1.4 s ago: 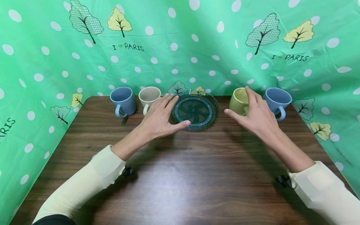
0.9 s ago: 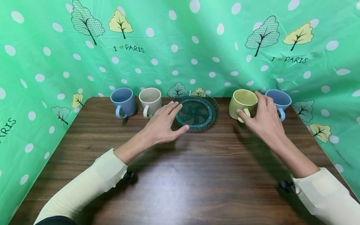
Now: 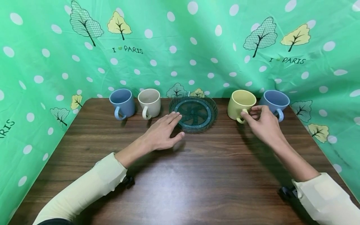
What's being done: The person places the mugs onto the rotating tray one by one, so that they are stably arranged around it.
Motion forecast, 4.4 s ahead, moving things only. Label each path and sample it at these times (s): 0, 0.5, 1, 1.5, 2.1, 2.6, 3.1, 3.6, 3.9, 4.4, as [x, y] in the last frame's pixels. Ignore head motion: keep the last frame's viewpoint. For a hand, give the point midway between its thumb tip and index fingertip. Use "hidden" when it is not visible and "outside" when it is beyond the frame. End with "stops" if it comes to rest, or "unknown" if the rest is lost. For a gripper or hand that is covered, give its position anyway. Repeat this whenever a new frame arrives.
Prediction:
yellow mug: [241, 104] [241, 104] [241, 104] [241, 105] [241, 105] [241, 104] [239, 102] [235, 97] [230, 97] [224, 97]
left hand: [188, 124] [186, 125] [184, 127] [183, 128] [181, 125] stops
right hand: [255, 110] [254, 111] [253, 112] [248, 113] [247, 115] [249, 115] [250, 114] [247, 110] [243, 109] [238, 110]

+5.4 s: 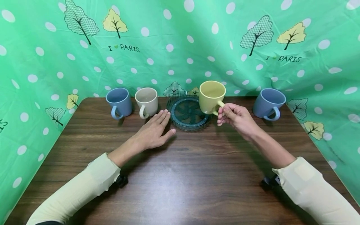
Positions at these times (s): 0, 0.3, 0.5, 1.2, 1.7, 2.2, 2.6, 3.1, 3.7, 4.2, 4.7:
yellow mug: [212, 97] [209, 98] [207, 99] [200, 103] [194, 106] [190, 108] [186, 109] [186, 110] [185, 110] stops
right hand: [226, 110] [223, 111] [221, 112] [215, 115] [211, 117] [206, 120] [204, 121] [203, 121] [203, 121] [200, 122] [200, 122]

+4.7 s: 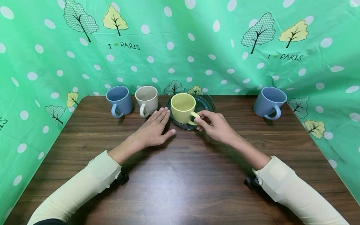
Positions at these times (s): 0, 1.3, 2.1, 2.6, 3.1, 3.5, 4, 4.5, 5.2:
right hand: [200, 120] [228, 111] [239, 110] [244, 110] [248, 108] [252, 107] [257, 106] [263, 104] [272, 102]

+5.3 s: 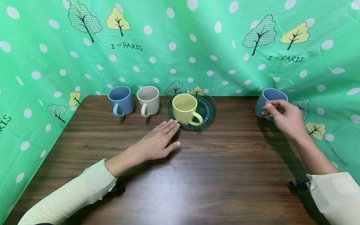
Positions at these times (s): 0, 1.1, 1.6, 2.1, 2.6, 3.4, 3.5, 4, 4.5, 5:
yellow mug: [185, 109] [184, 108] [183, 108] [182, 107] [181, 106] hidden hidden hidden [179, 104] [178, 103]
right hand: [273, 104] [286, 105] [287, 107] [286, 111] [282, 112] stops

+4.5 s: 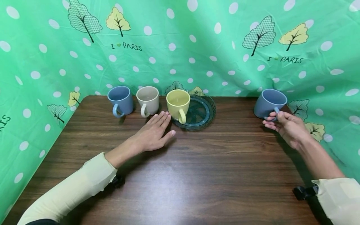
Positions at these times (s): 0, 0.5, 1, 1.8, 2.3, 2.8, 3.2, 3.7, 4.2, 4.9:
blue mug: [270, 103] [268, 101] [260, 99] [248, 98] [239, 98] [230, 97] [224, 97] [217, 97] [210, 102] [202, 106]
right hand: [280, 114] [279, 113] [273, 111] [262, 111] [254, 111] [247, 110] [241, 109] [234, 110] [228, 113] [223, 115]

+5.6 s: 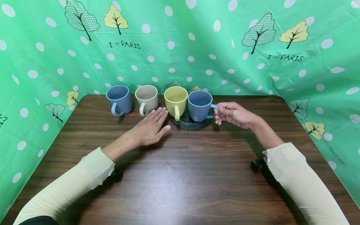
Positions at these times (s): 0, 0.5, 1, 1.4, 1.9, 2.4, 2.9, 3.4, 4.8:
blue mug: [200, 106] [200, 105] [201, 104] [201, 106] [198, 109] [196, 110] [196, 110] [195, 110] [190, 110]
right hand: [223, 111] [223, 109] [221, 105] [221, 104] [219, 104] [217, 106] [217, 108] [217, 111] [216, 111]

